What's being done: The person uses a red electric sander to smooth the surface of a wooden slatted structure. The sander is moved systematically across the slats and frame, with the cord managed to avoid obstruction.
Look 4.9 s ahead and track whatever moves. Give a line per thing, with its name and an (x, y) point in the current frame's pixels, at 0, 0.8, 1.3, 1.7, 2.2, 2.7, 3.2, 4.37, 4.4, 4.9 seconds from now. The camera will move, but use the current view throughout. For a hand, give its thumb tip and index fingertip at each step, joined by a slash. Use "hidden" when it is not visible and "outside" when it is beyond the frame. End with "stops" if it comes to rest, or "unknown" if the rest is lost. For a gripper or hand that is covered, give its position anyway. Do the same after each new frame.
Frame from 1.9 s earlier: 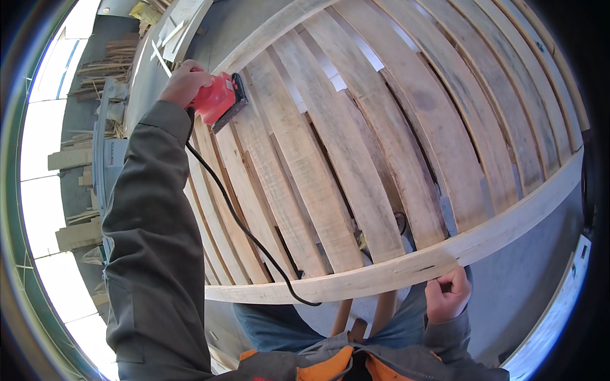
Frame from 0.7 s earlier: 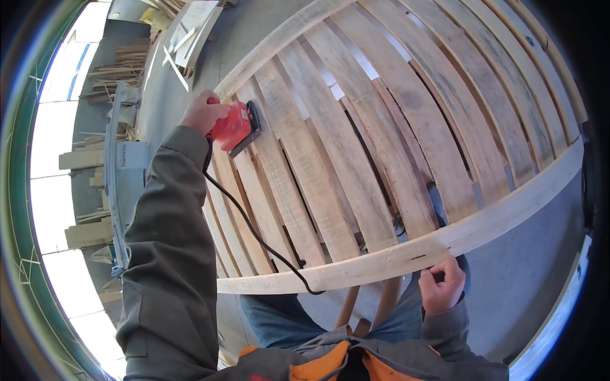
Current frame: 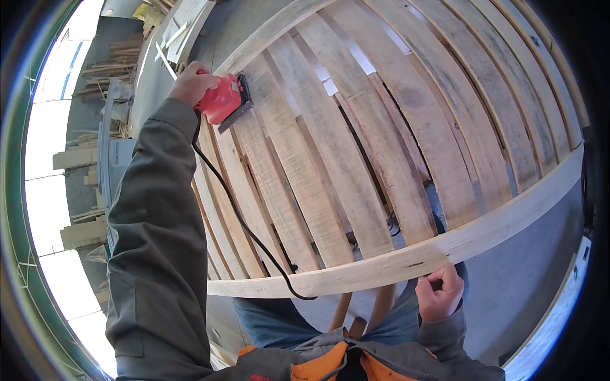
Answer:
red electric sander: (223, 99) (226, 139) (241, 152) (237, 124) (224, 99) (240, 140) (261, 193) (233, 101) (234, 103) (248, 157)
left hand: (215, 79)/(209, 74) (214, 128)/(207, 118) (226, 142)/(220, 129) (224, 110)/(216, 100) (216, 80)/(209, 74) (226, 128)/(216, 117) (247, 192)/(236, 173) (223, 88)/(214, 80) (224, 90)/(215, 80) (240, 153)/(225, 131)
right hand: (422, 277)/(431, 284) (422, 273)/(430, 278) (421, 273)/(429, 279) (420, 276)/(430, 281) (421, 277)/(430, 283) (418, 272)/(425, 274) (414, 266)/(419, 268) (413, 276)/(421, 282) (413, 275)/(421, 282) (413, 264)/(418, 267)

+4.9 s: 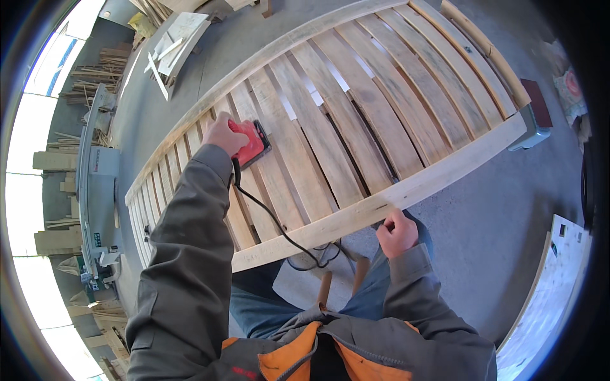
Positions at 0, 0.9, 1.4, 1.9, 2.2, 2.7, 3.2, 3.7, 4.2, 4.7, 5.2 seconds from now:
red electric sander: (249, 142) (261, 197) (272, 201) (263, 166) (258, 147) (251, 139) (244, 118) (241, 141) (251, 152) (263, 164) (279, 180)
left hand: (243, 138)/(232, 121) (253, 174)/(251, 164) (261, 176)/(270, 166) (252, 137)/(263, 131) (245, 118)/(256, 112) (232, 95)/(240, 91) (228, 77)/(232, 77) (221, 99)/(229, 95) (249, 159)/(260, 152) (287, 170)/(297, 163) (255, 181)/(255, 165)
right hand: (383, 225)/(388, 225) (258, 216)/(266, 173) (270, 214)/(268, 168) (260, 175)/(261, 128) (252, 155)/(252, 109) (243, 130)/(239, 93) (230, 105)/(231, 80) (231, 129)/(228, 98) (260, 197)/(255, 151) (299, 207)/(294, 160) (284, 194)/(281, 148)

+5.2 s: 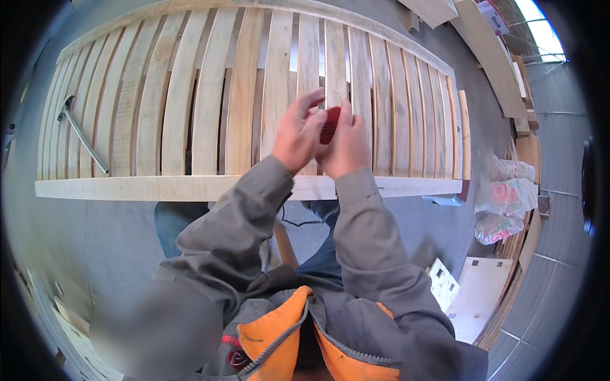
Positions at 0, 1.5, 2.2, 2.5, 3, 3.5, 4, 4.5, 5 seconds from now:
red electric sander: (330, 125) (328, 92) (323, 46) (331, 38) (323, 92) (313, 142) (324, 94) (323, 51) (325, 38)
left hand: (316, 112)/(318, 96) (279, 227)/(280, 216) (279, 231)/(281, 221) (281, 238)/(285, 226) (281, 241)/(284, 227) (278, 245)/(280, 232) (280, 247)/(284, 233) (281, 250)/(287, 238) (280, 249)/(287, 238)
right hand: (316, 138)/(346, 100) (328, 86)/(351, 58) (321, 35)/(342, 16) (327, 26)/(346, 10) (323, 87)/(348, 61) (313, 143)/(340, 112) (326, 87)/(349, 61) (323, 42)/(344, 23) (322, 27)/(342, 12)

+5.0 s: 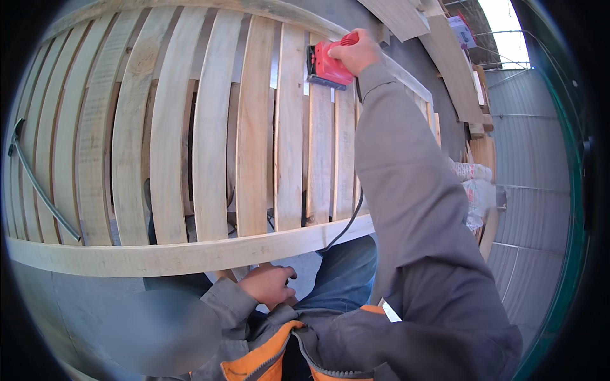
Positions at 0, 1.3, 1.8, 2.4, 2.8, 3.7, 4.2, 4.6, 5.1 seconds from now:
red electric sander: (330, 63) (333, 129) (333, 73) (328, 65) (335, 125) (335, 92) (333, 55) (337, 80) (336, 149)
left hand: (291, 291)/(292, 277) (286, 284)/(286, 269) (288, 289)/(288, 275) (286, 286)/(287, 271) (285, 282)/(284, 267) (289, 285)/(290, 271) (290, 288)/(289, 274) (288, 283)/(286, 269) (285, 278)/(284, 264)
right hand: (332, 51)/(352, 36) (339, 124)/(362, 100) (337, 61)/(356, 45) (332, 55)/(350, 40) (341, 122)/(361, 96) (340, 85)/(360, 63) (336, 44)/(353, 30) (339, 72)/(358, 55) (341, 150)/(362, 120)

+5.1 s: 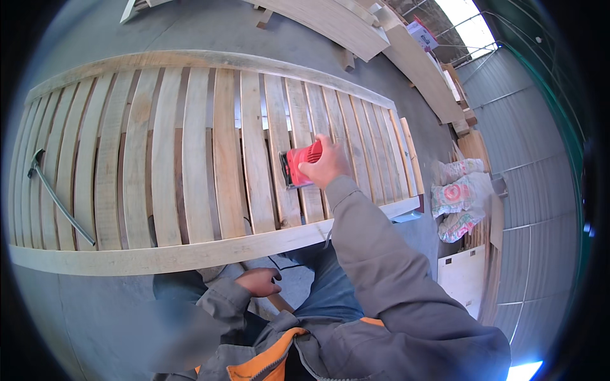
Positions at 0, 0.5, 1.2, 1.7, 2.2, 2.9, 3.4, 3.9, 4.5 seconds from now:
red electric sander: (300, 165) (296, 170) (284, 106) (283, 87) (278, 106) (274, 191) (267, 143) (277, 105) (271, 86)
right hand: (304, 164)/(318, 137) (298, 164)/(312, 148) (284, 99)/(301, 78) (282, 76)/(296, 60) (278, 98)/(293, 82) (280, 190)/(295, 158) (270, 138)/(286, 110) (275, 97)/(291, 76) (267, 77)/(281, 60)

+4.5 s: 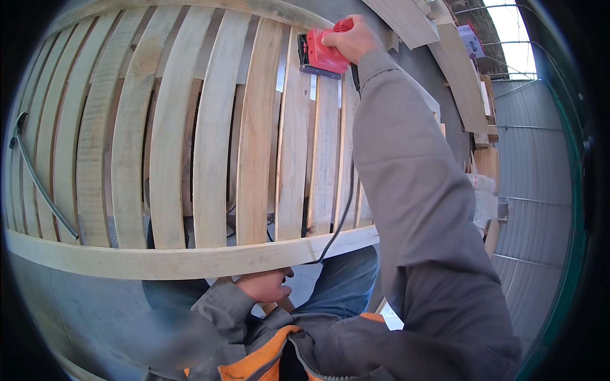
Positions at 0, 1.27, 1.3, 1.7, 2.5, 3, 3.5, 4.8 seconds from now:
red electric sander: (323, 51) (326, 81) (328, 73) (327, 49) (323, 148) (323, 204) (319, 140) (315, 72)
left hand: (288, 289)/(287, 275) (289, 291)/(289, 276) (289, 292)/(289, 277) (287, 292)/(288, 277) (278, 286)/(279, 271) (273, 284)/(273, 270) (278, 285)/(278, 270) (279, 287)/(279, 273)
right hand: (323, 40)/(343, 25) (329, 70)/(352, 52) (329, 65)/(351, 48) (325, 36)/(344, 21) (328, 144)/(355, 117) (325, 207)/(354, 177) (325, 135)/(352, 108) (322, 54)/(342, 41)

